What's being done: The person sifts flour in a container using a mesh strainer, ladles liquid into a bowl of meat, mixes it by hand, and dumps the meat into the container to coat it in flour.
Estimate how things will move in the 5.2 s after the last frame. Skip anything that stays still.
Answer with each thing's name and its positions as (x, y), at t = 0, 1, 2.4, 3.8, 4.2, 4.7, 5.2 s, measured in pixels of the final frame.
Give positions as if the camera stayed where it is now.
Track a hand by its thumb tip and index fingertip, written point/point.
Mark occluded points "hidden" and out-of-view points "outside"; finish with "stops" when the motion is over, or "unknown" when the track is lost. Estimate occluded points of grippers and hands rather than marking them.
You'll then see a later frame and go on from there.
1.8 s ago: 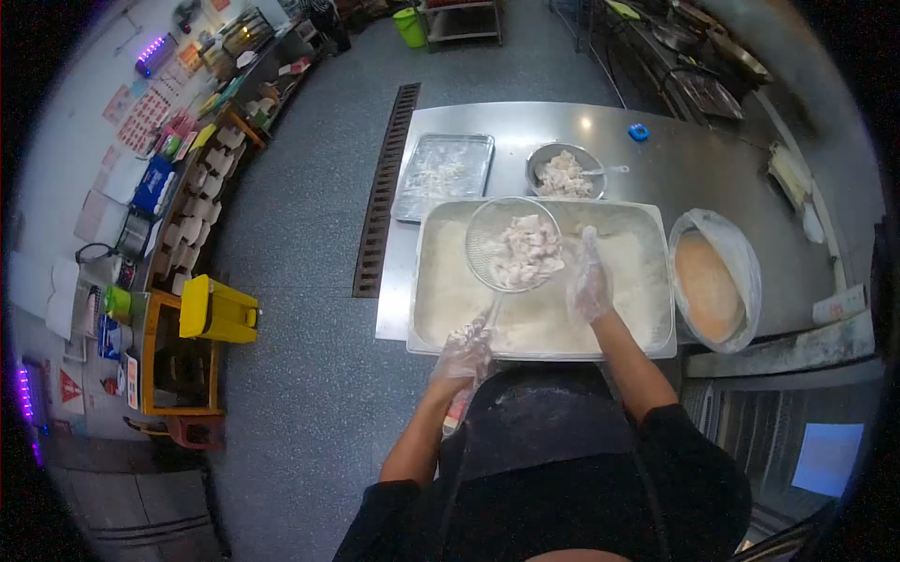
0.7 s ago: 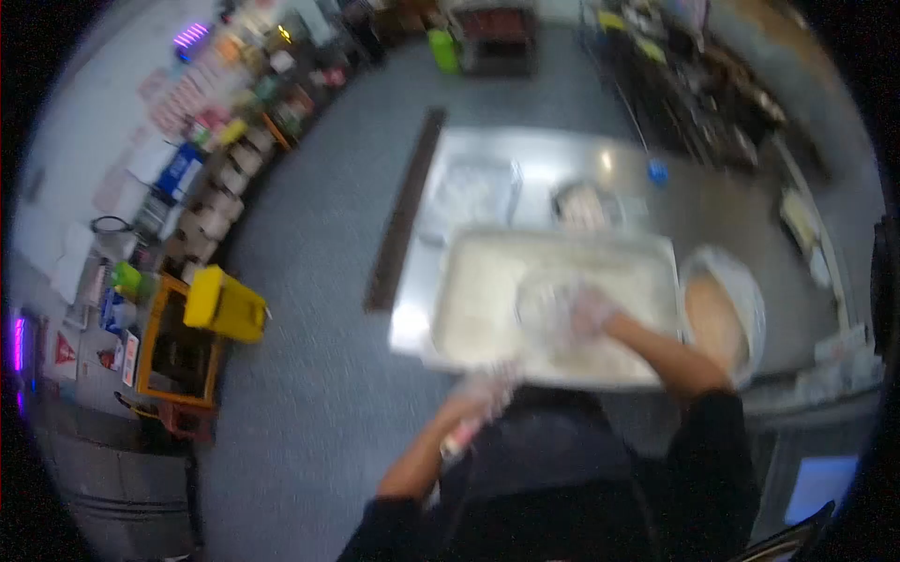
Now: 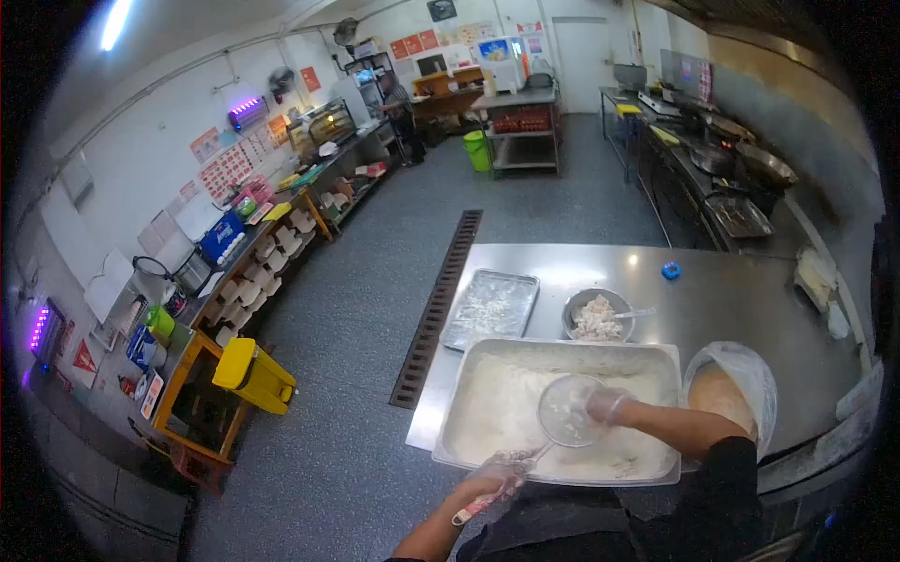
mesh strainer with pink handle: (564, 420) (562, 407) (555, 411) (465, 380) (540, 398) (532, 391) (528, 410)
left hand: (529, 465)/(536, 450) (537, 461)/(543, 441) (519, 462)/(527, 447) (460, 435)/(459, 417) (489, 442)/(499, 430) (484, 431)/(493, 421) (502, 467)/(506, 454)
right hand: (587, 404)/(580, 401) (569, 395)/(563, 386) (583, 414)/(585, 411) (615, 397)/(626, 384) (586, 400)/(603, 394) (597, 378)/(598, 363) (578, 404)/(585, 395)

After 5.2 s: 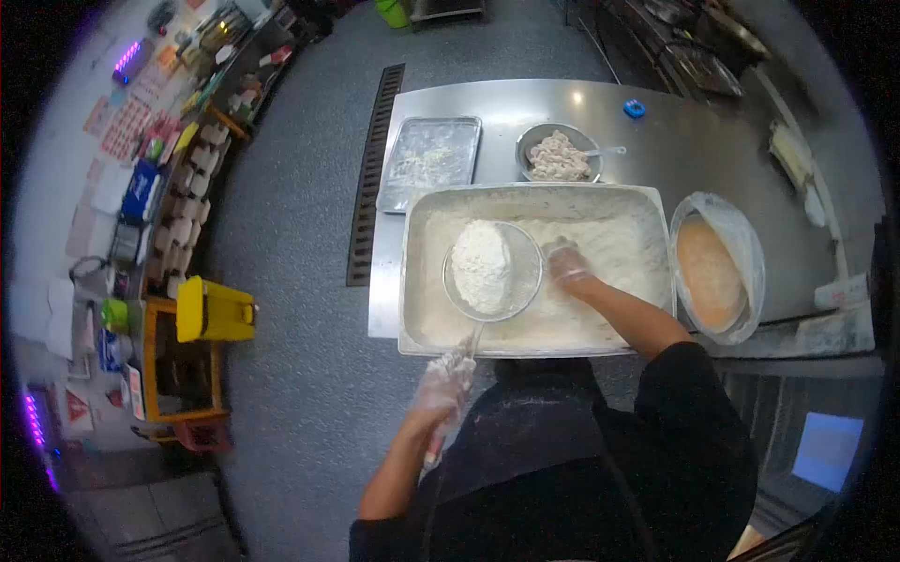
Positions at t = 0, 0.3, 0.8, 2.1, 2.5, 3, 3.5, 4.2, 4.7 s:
mesh strainer with pink handle: (489, 287) (490, 286) (531, 285) (507, 281) (537, 290) (556, 295) (546, 288) (569, 295) (587, 290)
batch of floured meat pieces: hidden hidden hidden hidden hidden hidden hidden (568, 275) (588, 269)
left hand: (472, 365)/(472, 346) (483, 363)/(483, 340) (537, 361)/(531, 337) (501, 350)/(500, 332) (542, 363)/(540, 343) (561, 362)/(550, 341) (558, 361)/(549, 345) (572, 366)/(565, 356) (592, 365)/(578, 345)
right hand: (545, 264)/(551, 253) (583, 262)/(577, 260) (599, 213)/(596, 207) (551, 310)/(537, 309) (584, 225)/(567, 228) (623, 250)/(614, 238) (629, 241)/(597, 235) (630, 238)/(604, 229) (638, 237)/(607, 227)

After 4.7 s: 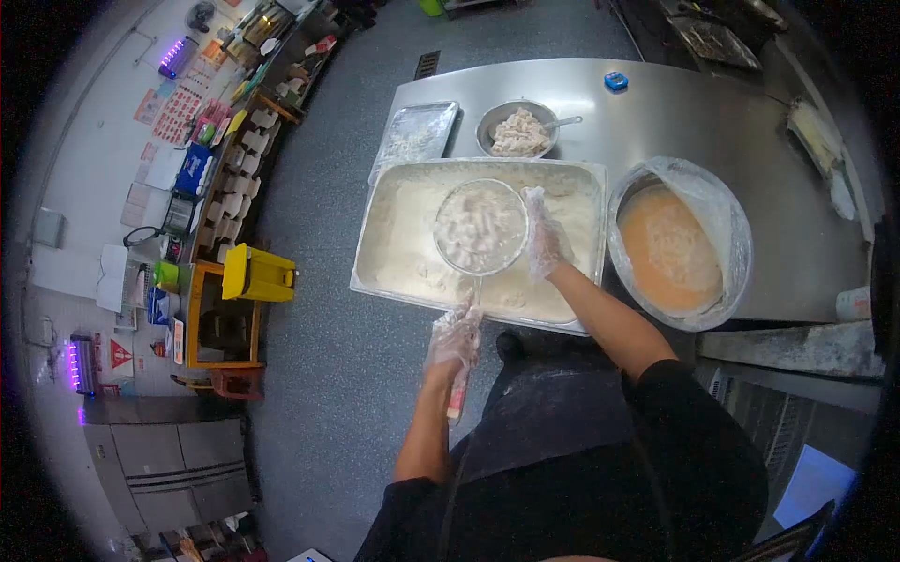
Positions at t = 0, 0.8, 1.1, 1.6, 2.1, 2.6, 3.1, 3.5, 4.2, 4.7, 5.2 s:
mesh strainer with pink handle: (481, 244) (492, 235) (489, 243) (463, 225) (424, 221) (426, 237) (399, 230) (387, 250) (388, 256) (426, 235) (433, 226)
batch of floured meat pieces: (481, 225) (492, 217) (490, 227) (455, 211) (432, 217) (415, 216) (406, 223) (427, 237) (432, 250) (460, 230) (483, 122)
left hand: (479, 314)/(474, 296) (493, 313)/(490, 288) (478, 305)/(473, 280) (458, 297)/(459, 280) (402, 295)/(412, 283) (399, 295)/(402, 281) (375, 294)/(381, 276) (360, 300)/(373, 287) (362, 296)/(376, 290) (399, 287)/(412, 275) (418, 288)/(423, 276)
right hand: (540, 195)/(527, 190) (548, 191)/(508, 195) (553, 186)/(511, 194) (553, 189)/(540, 193) (489, 195)/(467, 192) (460, 217)/(450, 216) (401, 223)/(414, 198) (425, 250)/(426, 237) (432, 269)/(438, 256) (462, 241)/(473, 232) (482, 122)/(478, 114)

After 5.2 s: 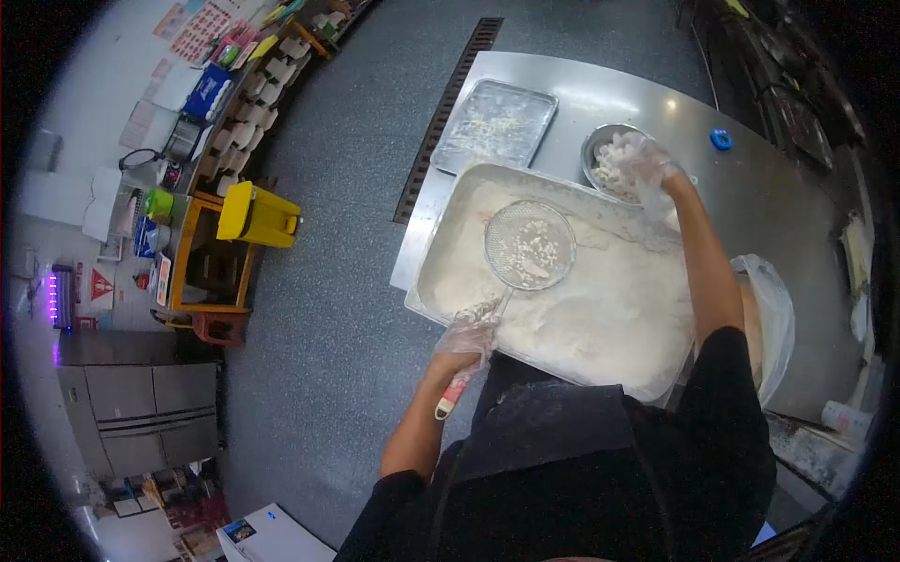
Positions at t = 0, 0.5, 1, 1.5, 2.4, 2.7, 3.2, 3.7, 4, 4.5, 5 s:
mesh strainer with pink handle: (525, 259) (519, 255) (495, 243) (457, 232) (453, 239) (467, 259) (507, 274) (500, 250) (506, 253) (504, 249) (508, 244)
left hand: (493, 329)/(499, 314) (492, 334)/(495, 313) (468, 314)/(466, 289) (433, 322)/(432, 302) (434, 327)/(436, 313) (439, 339)/(442, 329) (478, 335)/(492, 325) (474, 321)/(479, 304) (477, 317)/(483, 300) (476, 313)/(482, 299) (460, 306)/(476, 294)
right hand: (619, 159)/(614, 145) (548, 251)/(548, 244) (607, 196)/(599, 190) (561, 240)/(567, 236) (499, 303)/(495, 289) (548, 303)/(557, 296) (575, 253)/(567, 235) (538, 315)/(552, 295) (623, 275)/(628, 268) (581, 289)/(590, 302) (525, 275)/(536, 265)

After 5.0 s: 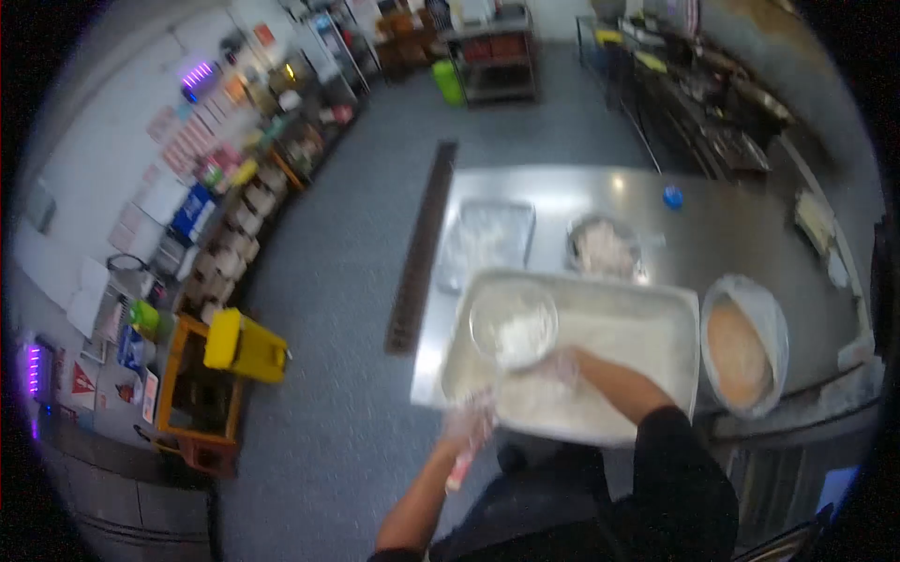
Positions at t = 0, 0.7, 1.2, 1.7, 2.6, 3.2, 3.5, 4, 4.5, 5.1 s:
mesh strainer with pink handle: (509, 334) (502, 333) (534, 352) (522, 341) (523, 331) (570, 361) (536, 338) stops
left hand: (475, 399)/(488, 388) (482, 397)/(486, 384) (511, 412)/(515, 398) (500, 411)/(508, 399) (498, 399)/(509, 394) (550, 430)/(553, 414) (525, 418)/(529, 404) (522, 407)/(523, 397) (527, 402)/(526, 396) (521, 407)/(524, 392)
right hand: (526, 364)/(534, 355) (532, 372)/(530, 365) (579, 317)/(563, 322) (599, 336)/(592, 319) (539, 393)/(539, 389) (625, 328)/(612, 320) (612, 363)/(606, 350) (529, 379)/(524, 370) (505, 406)/(499, 397) (590, 419)/(562, 413)

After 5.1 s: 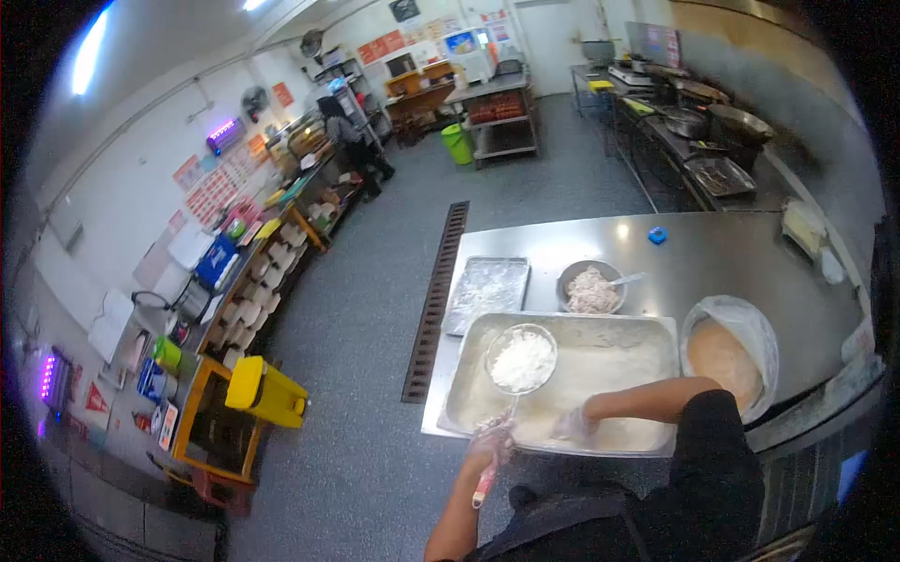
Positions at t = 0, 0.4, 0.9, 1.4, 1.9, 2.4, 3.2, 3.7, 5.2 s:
mesh strainer with pink handle: (520, 370) (520, 369) (532, 374) (558, 376) (577, 387) (564, 382) (565, 384) (543, 373) (516, 377)
batch of floured meat pieces: hidden hidden hidden (559, 365) (563, 374) (560, 373) (555, 372) (538, 357) (518, 369)
left hand: (512, 431)/(515, 418) (507, 435)/(510, 419) (523, 433)/(525, 420) (556, 443)/(561, 430) (565, 452)/(564, 437) (558, 449)/(557, 435) (546, 448)/(553, 432) (507, 439)/(516, 427) (488, 436)/(496, 426)
right hand: (579, 441)/(554, 438) (587, 437)/(565, 436) (593, 401)/(595, 394) (607, 337)/(604, 322) (636, 346)/(611, 344) (633, 347)/(594, 345) (629, 352)/(620, 342) (595, 364)/(587, 342) (570, 354)/(569, 343)

